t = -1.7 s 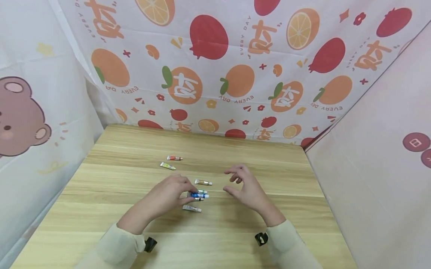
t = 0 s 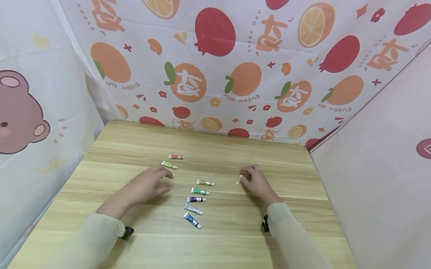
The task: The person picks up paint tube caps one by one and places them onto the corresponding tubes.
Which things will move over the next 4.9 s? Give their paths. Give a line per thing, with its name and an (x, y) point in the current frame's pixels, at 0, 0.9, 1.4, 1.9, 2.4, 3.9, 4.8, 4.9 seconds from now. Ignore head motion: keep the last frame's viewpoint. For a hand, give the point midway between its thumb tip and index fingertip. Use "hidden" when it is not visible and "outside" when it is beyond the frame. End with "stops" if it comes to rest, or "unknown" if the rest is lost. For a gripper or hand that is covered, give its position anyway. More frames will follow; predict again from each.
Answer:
yellow paint tube: (169, 165) (171, 166) (170, 165) (169, 166) (174, 168) (197, 176) (207, 184) (207, 185)
small white cap: (241, 176) (240, 176) (241, 176) (242, 176) (249, 175) (228, 178) (218, 186) (218, 186)
left hand: (159, 185) (158, 165) (157, 166) (156, 167) (161, 169) (183, 178) (192, 187) (193, 188)
right hand: (229, 177) (228, 177) (228, 178) (231, 177) (236, 175) (216, 180) (205, 188) (205, 188)

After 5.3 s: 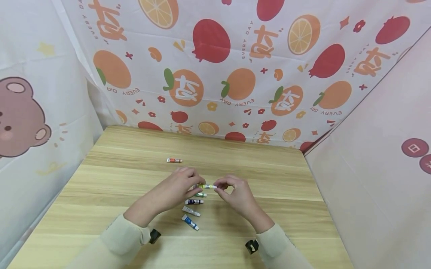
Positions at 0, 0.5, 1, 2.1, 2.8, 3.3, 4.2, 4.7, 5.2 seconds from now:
yellow paint tube: (205, 187) (205, 186) (205, 186) (204, 185) (204, 186) (203, 186) (201, 186) (198, 190) (190, 211)
small white cap: (215, 187) (215, 186) (215, 186) (214, 186) (214, 186) (213, 186) (211, 187) (206, 191) (198, 213)
left hand: (192, 189) (192, 189) (192, 188) (191, 188) (191, 188) (190, 188) (189, 189) (184, 192) (176, 212)
right hand: (203, 189) (203, 189) (203, 188) (201, 189) (201, 189) (200, 188) (198, 190) (203, 183) (217, 179)

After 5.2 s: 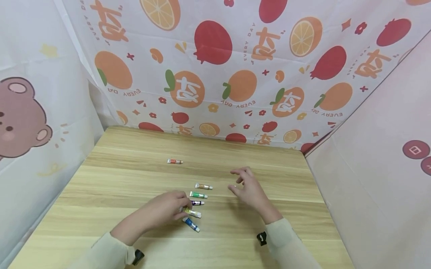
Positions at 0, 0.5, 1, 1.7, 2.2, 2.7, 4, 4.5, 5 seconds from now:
yellow paint tube: (192, 213) (189, 229) stops
red-orange paint tube: (174, 161) (174, 161) (174, 161) (174, 161) (174, 161) (175, 161) (193, 173) (201, 184) (205, 185)
small white cap: (199, 215) (196, 232) stops
small white cap: (235, 186) (235, 186) (234, 186) (233, 184) (232, 183) (229, 182) (227, 185) (225, 186) (222, 186)
left hand: (178, 215) (174, 233) (173, 232) (157, 172) (161, 162) (165, 164) (180, 175) (187, 186) (194, 188)
right hand: (218, 181) (222, 184) (223, 187) (222, 188) (221, 185) (217, 184) (214, 185) (212, 187) (210, 187)

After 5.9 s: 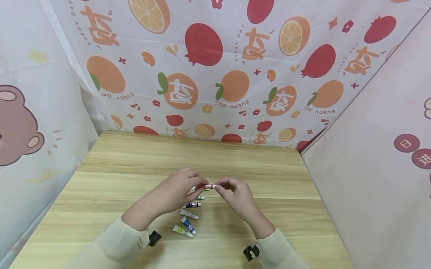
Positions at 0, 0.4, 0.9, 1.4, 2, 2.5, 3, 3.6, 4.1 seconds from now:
red-orange paint tube: (205, 187) (205, 188) (204, 186) (205, 187) (204, 188) (204, 188) (203, 188) (197, 193) (188, 224)
small white cap: (215, 187) (215, 188) (215, 186) (215, 188) (215, 189) (214, 188) (213, 189) (207, 195) (196, 226)
left hand: (194, 190) (195, 190) (193, 189) (194, 190) (194, 191) (194, 191) (193, 191) (187, 196) (177, 226)

